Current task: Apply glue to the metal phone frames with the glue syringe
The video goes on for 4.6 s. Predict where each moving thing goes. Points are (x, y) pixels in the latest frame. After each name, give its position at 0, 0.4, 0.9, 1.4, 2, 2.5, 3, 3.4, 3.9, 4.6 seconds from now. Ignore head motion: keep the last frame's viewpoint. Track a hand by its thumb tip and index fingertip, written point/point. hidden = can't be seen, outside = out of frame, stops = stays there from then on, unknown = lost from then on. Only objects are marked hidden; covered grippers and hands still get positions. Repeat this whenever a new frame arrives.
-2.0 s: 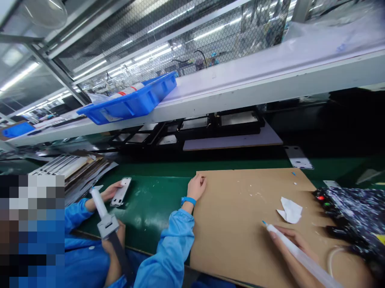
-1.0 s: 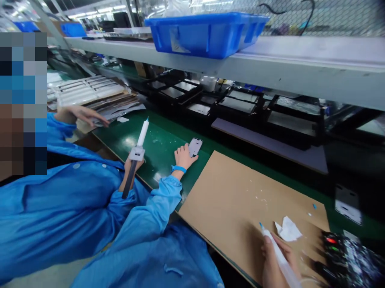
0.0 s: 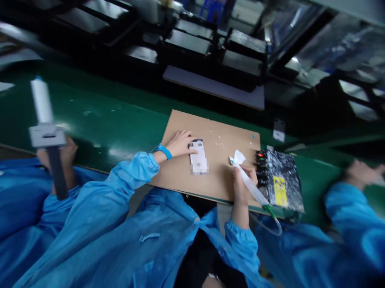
translucent glue syringe with blue tip: (251, 186) (246, 179) (223, 162) stops
right hand: (235, 166)/(239, 168) (229, 160)/(232, 160) (206, 150)/(210, 152) (205, 148)/(210, 151) stops

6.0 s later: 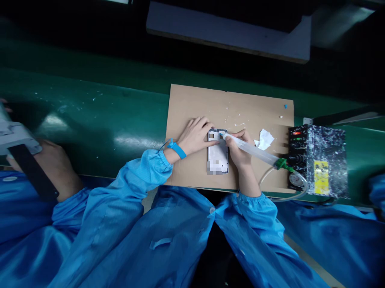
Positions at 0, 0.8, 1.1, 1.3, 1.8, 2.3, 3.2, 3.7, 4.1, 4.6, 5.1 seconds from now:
translucent glue syringe with blue tip: (253, 150) (253, 150) (253, 150) (252, 150) (252, 149) (252, 149) (250, 149) (251, 149) (258, 151) (263, 156) (290, 181)
silver metal phone frame: (218, 151) (218, 152) (218, 152) (218, 152) (218, 151) (218, 151) (218, 151) (218, 152) (217, 151) (211, 71) (211, 71)
left hand: (219, 141)/(213, 130) (218, 141)/(213, 131) (218, 141)/(212, 131) (218, 141)/(213, 131) (218, 141)/(213, 131) (218, 141)/(213, 131) (218, 141)/(213, 131) (218, 141)/(213, 130) (217, 140)/(213, 129) (196, 109)/(189, 115) (192, 100)/(183, 85)
right hand: (227, 135)/(232, 139) (227, 135)/(232, 139) (226, 135)/(231, 139) (226, 135)/(231, 139) (225, 135)/(230, 139) (225, 135)/(231, 138) (225, 135)/(230, 138) (225, 134)/(230, 137) (233, 133)/(236, 137) (246, 134)/(243, 138) (280, 154)/(271, 156)

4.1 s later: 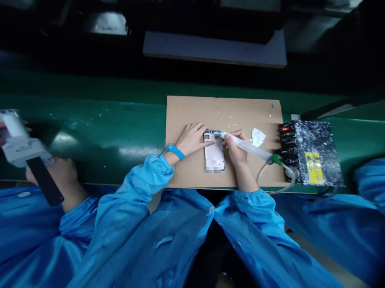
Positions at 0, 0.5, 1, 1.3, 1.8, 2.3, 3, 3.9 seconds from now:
translucent glue syringe with blue tip: (250, 148) (255, 152) (283, 173) (281, 169) (278, 167) (279, 167) (279, 168) hidden
silver metal phone frame: (214, 151) (200, 83) stops
left hand: (213, 141)/(208, 132) (191, 116)/(185, 121) (187, 107)/(178, 95) (186, 109)/(182, 100) (186, 110)/(183, 102) (185, 110)/(183, 102) (185, 109)/(183, 102) (186, 116)/(185, 110)
right hand: (225, 134)/(230, 138) (237, 134)/(236, 137) (270, 149)/(264, 152) (268, 147)/(265, 150) (268, 147)/(265, 150) (268, 148)/(266, 153) (267, 149)/(266, 154) unknown

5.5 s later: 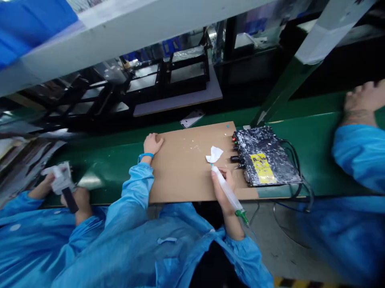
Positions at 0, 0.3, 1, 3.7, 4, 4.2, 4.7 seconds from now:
translucent glue syringe with blue tip: (227, 190) (231, 192) hidden hidden hidden (239, 180) (241, 181)
silver metal phone frame: (57, 174) (57, 174) (57, 174) (57, 174) (129, 145) (129, 145) (186, 168)
left hand: (163, 137)/(159, 135) (163, 138)/(159, 135) (166, 139)/(166, 132) (159, 138)/(161, 133) (145, 142)/(135, 135) (138, 147)/(124, 144) (172, 169)/(184, 158)

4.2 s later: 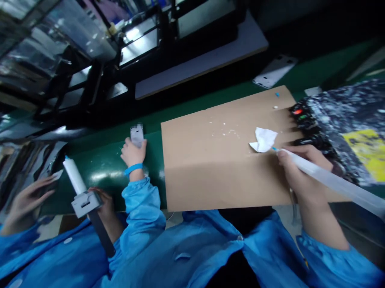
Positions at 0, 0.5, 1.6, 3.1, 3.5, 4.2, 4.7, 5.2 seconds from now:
translucent glue syringe with blue tip: (334, 182) (337, 183) (261, 174) (259, 174) stops
silver metal phone frame: (137, 138) (217, 162) (218, 175) stops
left hand: (148, 140)/(130, 138) (201, 166)/(217, 150) (229, 170)/(220, 147) stops
right hand: (279, 150)/(283, 152) (281, 151)/(283, 153) (222, 162)/(229, 161) stops

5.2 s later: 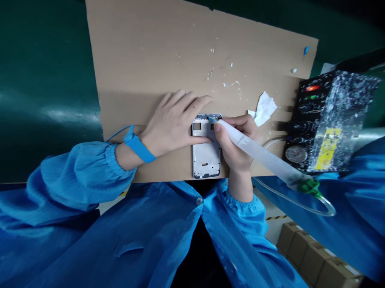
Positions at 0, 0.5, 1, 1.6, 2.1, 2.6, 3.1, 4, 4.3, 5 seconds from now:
translucent glue syringe with blue tip: (263, 154) (263, 154) (264, 154) (266, 154) (266, 154) (268, 154) (269, 155) (268, 152) (266, 153) (255, 150)

